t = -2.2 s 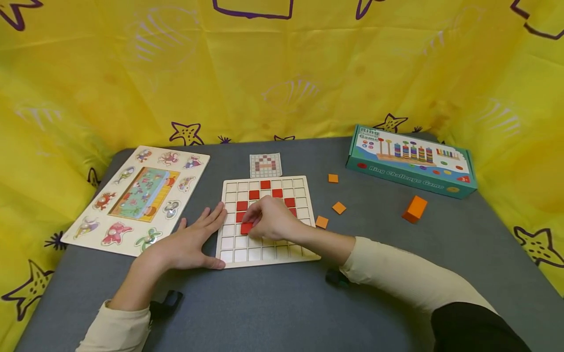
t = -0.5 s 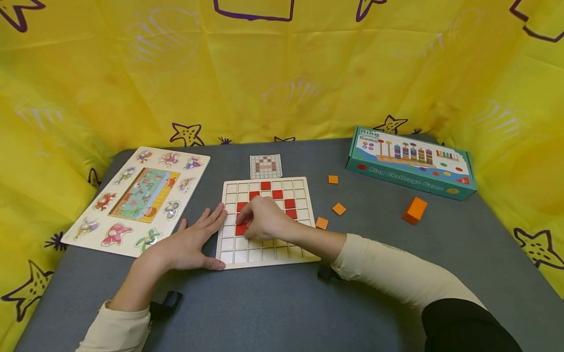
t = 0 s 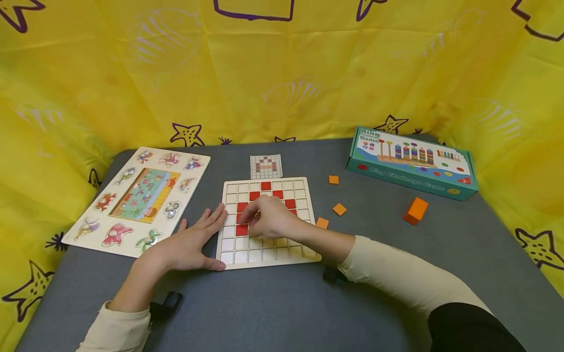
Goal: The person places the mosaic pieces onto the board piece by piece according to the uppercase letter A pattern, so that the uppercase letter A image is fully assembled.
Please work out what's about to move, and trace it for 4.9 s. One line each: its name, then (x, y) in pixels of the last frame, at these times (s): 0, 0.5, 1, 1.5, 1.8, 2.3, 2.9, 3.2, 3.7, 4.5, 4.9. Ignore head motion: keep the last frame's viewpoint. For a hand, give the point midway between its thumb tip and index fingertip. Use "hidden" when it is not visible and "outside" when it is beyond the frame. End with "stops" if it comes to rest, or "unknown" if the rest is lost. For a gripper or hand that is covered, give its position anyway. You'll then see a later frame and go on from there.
orange square mosaic tile: (339, 209) (339, 209) (339, 209) (339, 209) (339, 208) (338, 209) (337, 209) (333, 207) (316, 207) (283, 214) (271, 217)
right hand: (242, 232) (261, 224) (292, 214) (326, 206) (335, 209) (336, 211) (336, 210) (331, 209) (314, 209) (279, 218) (269, 221)

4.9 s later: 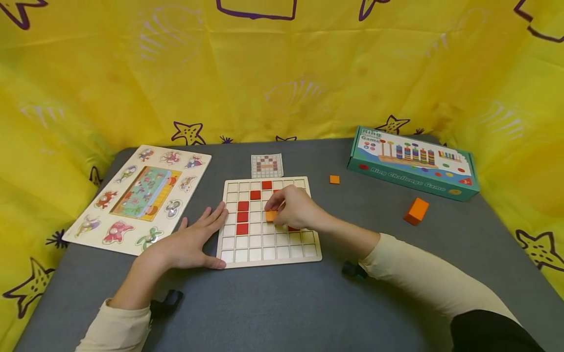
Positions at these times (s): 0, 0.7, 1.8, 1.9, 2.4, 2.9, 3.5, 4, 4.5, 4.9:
orange square mosaic tile: (271, 216) (259, 216) stops
right hand: (269, 220) (256, 219) (253, 218) (252, 219) (256, 216) (278, 201) (309, 187) (325, 178) (332, 180) (334, 180)

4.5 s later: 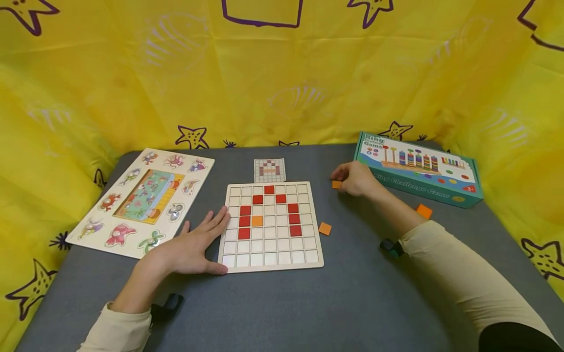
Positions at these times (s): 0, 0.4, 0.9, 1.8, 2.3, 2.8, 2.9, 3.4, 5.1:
orange square mosaic tile: (337, 184) (337, 185) (337, 185) (320, 190) (306, 197) (292, 205) (289, 207) (278, 214) (269, 221)
right hand: (334, 184) (336, 185) (336, 186) (318, 191) (303, 198) (290, 208) (288, 210) (275, 218) (268, 223)

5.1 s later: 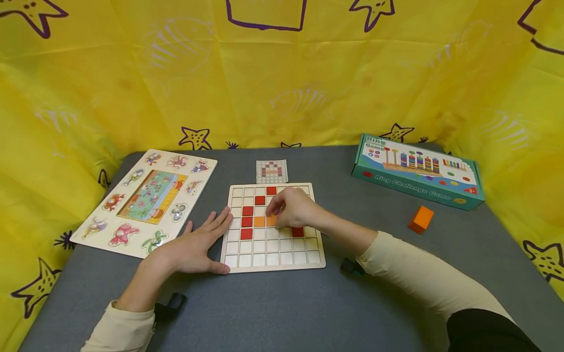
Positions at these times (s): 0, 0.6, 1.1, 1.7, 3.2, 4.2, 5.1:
orange square mosaic tile: (327, 230) (327, 230) (327, 230) (327, 230) (327, 228) (324, 223) (298, 217)
right hand: (270, 223) (284, 220) (304, 221) (319, 224) (326, 230) (323, 224) (297, 221)

